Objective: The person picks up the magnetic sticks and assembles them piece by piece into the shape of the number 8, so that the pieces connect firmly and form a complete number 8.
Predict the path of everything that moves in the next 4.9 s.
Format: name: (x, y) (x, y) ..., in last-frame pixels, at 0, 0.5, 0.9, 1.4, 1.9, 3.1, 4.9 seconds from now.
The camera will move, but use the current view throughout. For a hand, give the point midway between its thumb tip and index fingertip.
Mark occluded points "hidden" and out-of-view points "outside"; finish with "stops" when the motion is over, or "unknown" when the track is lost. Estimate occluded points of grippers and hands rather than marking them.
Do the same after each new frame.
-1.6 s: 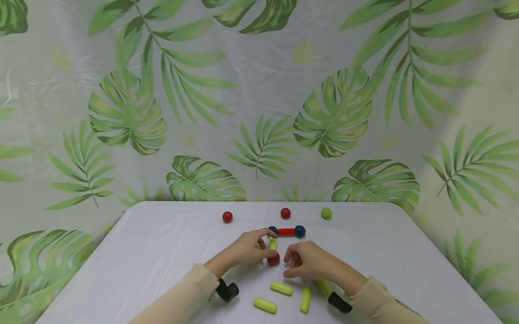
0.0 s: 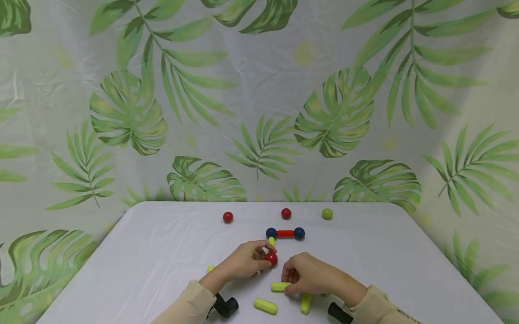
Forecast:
yellow-green magnetic stick: (281, 287) (285, 279) (290, 264) (288, 258) stops
green magnetic ball: (327, 214) (327, 214) (327, 214) (327, 214) (327, 214) (326, 214) (328, 225)
right hand: (287, 287) (292, 279) (296, 265) (294, 260) (293, 259) (324, 216) (328, 224)

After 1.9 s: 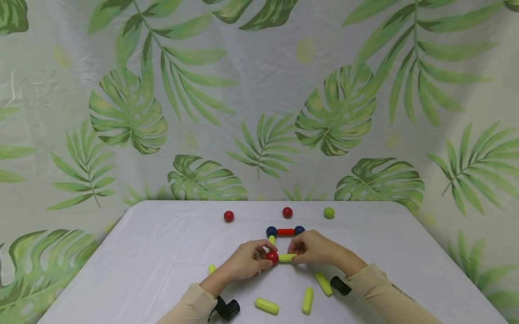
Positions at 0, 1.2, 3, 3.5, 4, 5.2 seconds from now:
green magnetic ball: (328, 212) (328, 213) (329, 224) (326, 232) (315, 243) (304, 256)
right hand: (294, 258) (325, 215) (330, 223) (326, 231) (315, 243) (304, 256)

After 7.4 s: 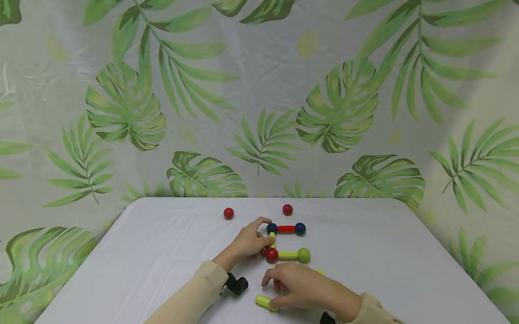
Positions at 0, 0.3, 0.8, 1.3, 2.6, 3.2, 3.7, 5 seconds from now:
yellow-green magnetic stick: (267, 302) (266, 304) (271, 294) (288, 242) (301, 241) (301, 240) (299, 238) (297, 237)
left hand: (277, 231) (277, 231) (277, 230) (276, 230) (277, 230) (276, 230) (275, 228) (255, 227)
right hand: (271, 295) (269, 300) (274, 292) (291, 246) (305, 239) (304, 240) (304, 238) (299, 232)

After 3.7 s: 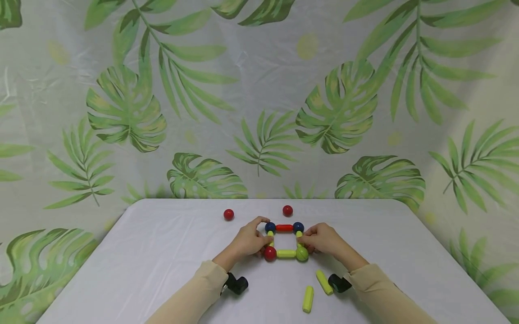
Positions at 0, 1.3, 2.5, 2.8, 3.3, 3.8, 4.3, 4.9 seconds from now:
yellow-green magnetic stick: hidden (211, 269) (213, 272) (211, 275) (213, 277) (224, 280) (246, 280) (265, 272)
left hand: (275, 230) (255, 228) (221, 273) (216, 275) (216, 278) (228, 279) (251, 277) (270, 269)
right hand: (304, 239) (299, 233) (272, 250) stops

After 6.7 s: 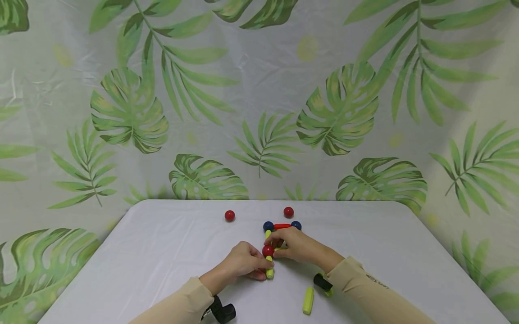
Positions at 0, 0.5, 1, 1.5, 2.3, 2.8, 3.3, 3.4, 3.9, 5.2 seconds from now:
red magnetic ball: (230, 216) (230, 216) (230, 216) (230, 216) (230, 216) (230, 216) (230, 215) (230, 215) (231, 216) (249, 256)
left hand: (274, 265) (273, 265) (274, 265) (271, 261) (241, 214) (235, 210) (236, 212) (236, 212) (237, 215) (254, 254)

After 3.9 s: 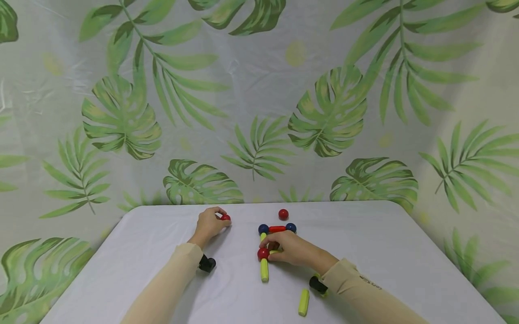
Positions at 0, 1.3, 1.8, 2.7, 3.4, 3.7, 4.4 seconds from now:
red magnetic ball: (225, 220) (243, 260) (251, 281) (262, 287) stops
left hand: (232, 219) (250, 257) (257, 277) (265, 283) (270, 281) stops
right hand: (267, 253) (267, 253) (267, 252) (268, 252) (268, 253) (279, 252) (303, 285)

